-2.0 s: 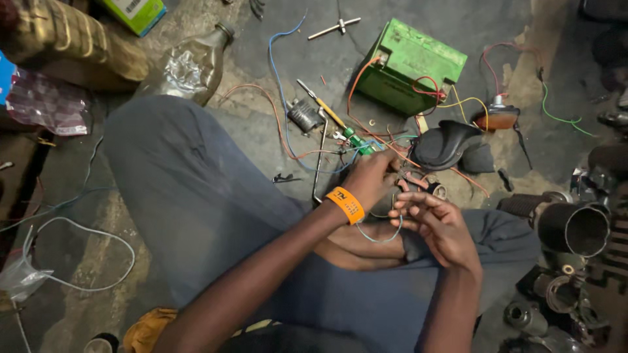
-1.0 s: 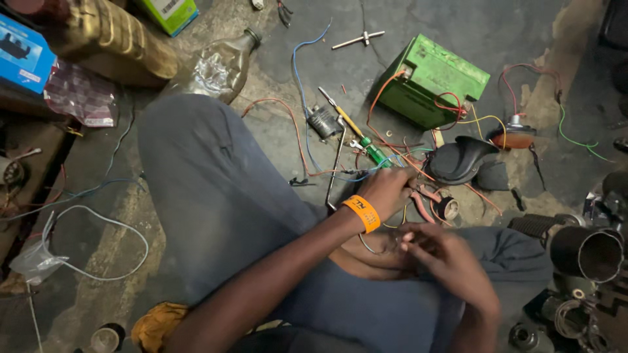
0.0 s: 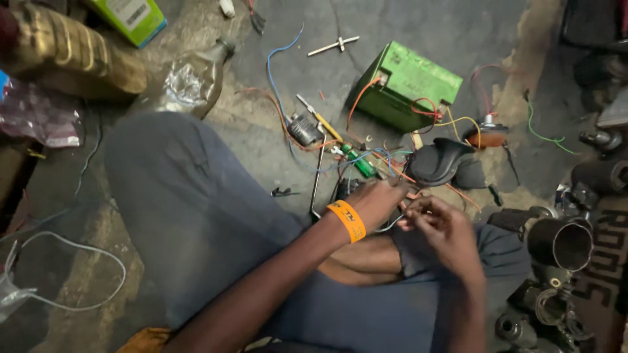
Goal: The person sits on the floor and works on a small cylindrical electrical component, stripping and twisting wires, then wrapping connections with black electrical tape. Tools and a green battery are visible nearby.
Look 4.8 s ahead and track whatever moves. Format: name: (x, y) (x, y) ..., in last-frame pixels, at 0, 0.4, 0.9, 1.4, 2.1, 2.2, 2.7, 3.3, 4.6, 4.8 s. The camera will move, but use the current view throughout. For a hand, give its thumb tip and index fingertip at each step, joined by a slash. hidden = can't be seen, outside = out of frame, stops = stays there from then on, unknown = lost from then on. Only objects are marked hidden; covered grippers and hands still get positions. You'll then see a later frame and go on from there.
left hand: (397, 199)/(402, 194) (399, 204)/(402, 201) (395, 209)/(390, 203) (396, 199)/(394, 197) (399, 207)/(393, 205) (398, 206)/(394, 205) (394, 209)/(392, 210) (391, 207)/(388, 208) (391, 208)/(395, 206) (389, 207)/(394, 203)
right hand: (415, 217)/(412, 208) (408, 209)/(405, 204) (407, 206)/(400, 200) (406, 204)/(402, 198) (408, 202)/(403, 197) (408, 203)/(404, 196) (415, 216)/(403, 197) (413, 223)/(398, 202) (404, 214)/(395, 212) (413, 220)/(411, 207)

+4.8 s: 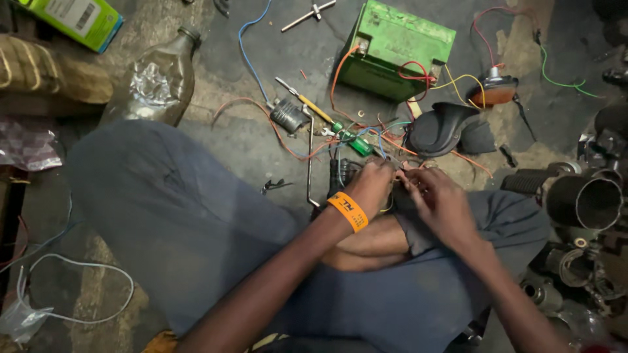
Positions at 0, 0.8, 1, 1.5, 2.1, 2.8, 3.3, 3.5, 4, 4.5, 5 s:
pink-handled pliers: (406, 169) (406, 169) (406, 169) (406, 169) (406, 169) (406, 169) (406, 169) (406, 169) (397, 162) (426, 175) (404, 167)
black handlebar switch with wires: (342, 174) (346, 167) (348, 167) (347, 164) (348, 163) (347, 165) (346, 162) (342, 166) hidden hidden hidden
left hand: (384, 179)/(389, 173) (376, 181)/(385, 161) (387, 181)/(387, 178) (390, 178)/(390, 182) (388, 185)/(388, 182) (386, 187)/(384, 185) (383, 181)/(387, 181) (381, 170)/(387, 173) (374, 158)/(381, 159) stops
right hand: (409, 190)/(406, 176) (408, 181)/(403, 189) (404, 182)/(398, 188) (407, 190)/(400, 178) (399, 181)/(397, 190) (397, 192)/(401, 191) (418, 190)/(414, 191) (466, 178)/(464, 173) (411, 175)/(425, 172) (434, 197)/(420, 172) (423, 171)/(416, 143)

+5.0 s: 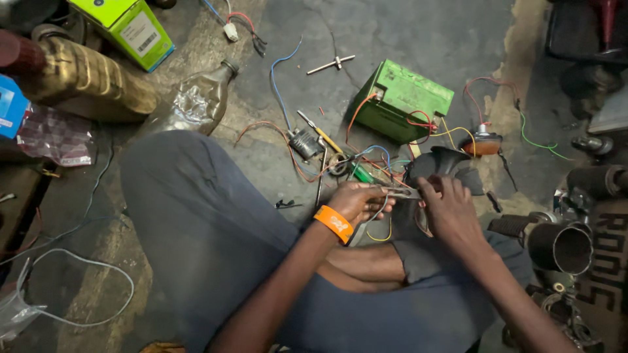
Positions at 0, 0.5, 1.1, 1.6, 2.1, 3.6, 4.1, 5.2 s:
pink-handled pliers: (412, 194) (407, 193) (410, 214) (412, 193) (413, 225) hidden (425, 203) (425, 203)
left hand: (382, 190)/(388, 194) (382, 188)/(387, 191) (386, 190)/(386, 192) (386, 193)/(390, 194) (390, 194)/(388, 194) (383, 206)/(368, 215) (367, 202)/(371, 214) (378, 215)/(378, 217)
right hand: (425, 203)/(420, 177) (419, 211)/(419, 192) (414, 232)/(409, 217) (425, 208)/(419, 184) (409, 233)/(405, 238) (378, 194)/(376, 198) (377, 194)/(372, 199) (390, 221)/(386, 206)

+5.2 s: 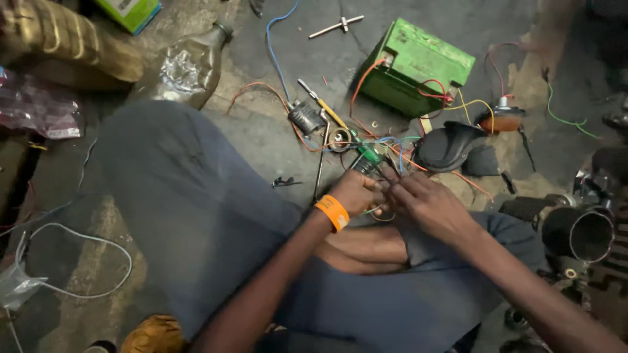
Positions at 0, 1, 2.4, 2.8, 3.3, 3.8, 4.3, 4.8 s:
black handlebar switch with wires: (364, 168) (359, 169) (358, 165) (360, 164) (357, 163) (359, 160) (357, 150) (357, 150)
left hand: (386, 197)/(386, 200) (395, 188)/(388, 200) (379, 200)/(382, 204) (381, 202)/(384, 204) (377, 195)/(377, 203) (375, 191)/(372, 197) (330, 179)/(337, 150) (278, 231)/(179, 207)
right hand: (399, 205)/(395, 189) (396, 182)/(387, 192) (387, 185)/(382, 193) (389, 184)/(385, 192) (383, 186)/(377, 191) (383, 186)/(379, 193) (474, 216)/(495, 201) (483, 223)/(520, 214)

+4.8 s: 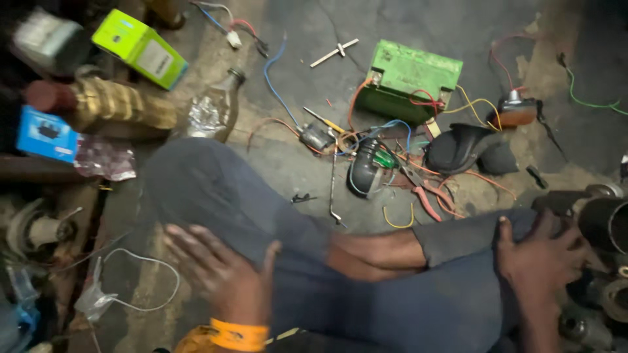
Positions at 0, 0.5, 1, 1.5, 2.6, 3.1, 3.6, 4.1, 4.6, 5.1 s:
black electrical tape roll: (346, 144) (346, 144) (344, 140) (408, 184) (416, 196) (415, 191) (426, 184) (419, 182) (371, 198) (377, 203)
black handlebar switch with wires: (364, 168) (364, 168) (364, 168) (364, 168) (364, 168) (364, 168) (364, 168) (364, 168) (349, 168) (348, 174)
left hand: (280, 241)/(194, 225) (349, 191)/(349, 181) (344, 153)/(343, 153) (394, 169)/(390, 183) (402, 205)/(417, 187) (402, 190)/(400, 178) (396, 174)/(394, 175) (391, 184)/(386, 180) (363, 193)/(353, 175) (356, 188)/(353, 185)
right hand: (503, 222)/(546, 209) (474, 216)/(497, 204) (441, 191)/(428, 187) (423, 195)/(411, 178) (422, 198)/(427, 181) (404, 205)/(422, 197) (423, 196)/(441, 188) (422, 188)/(428, 181) (377, 199)/(370, 191) (378, 199)/(371, 192)

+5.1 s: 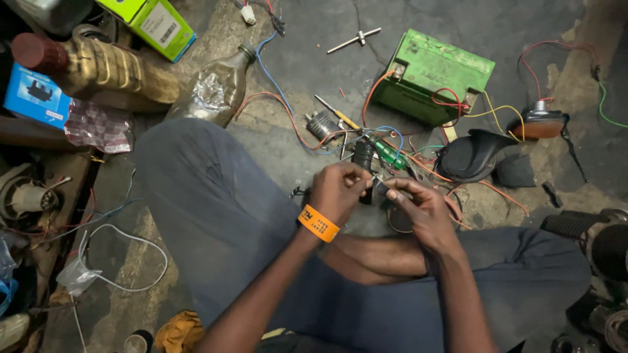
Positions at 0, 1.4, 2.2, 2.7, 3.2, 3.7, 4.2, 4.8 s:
black electrical tape roll: (391, 199) (375, 178) (372, 161) (367, 172) (384, 179) (381, 220) (371, 182) (385, 175)
black handlebar switch with wires: (362, 165) (363, 199) (373, 199) (366, 198) (369, 200) (364, 199) (365, 200) (372, 194)
left hand: (370, 181)/(367, 178) (366, 173)/(360, 181) (369, 178)/(356, 178) (363, 172)/(357, 175) (364, 179)/(363, 174) (362, 167)/(355, 180) (361, 171)/(358, 173) (369, 181)/(374, 174)
right hand: (392, 195)/(385, 187) (366, 191)/(372, 179) (386, 174)/(382, 162) (365, 190)/(367, 180) (396, 187)/(387, 174) (372, 189)/(374, 180) (372, 186)/(370, 180) (399, 185)/(388, 175)

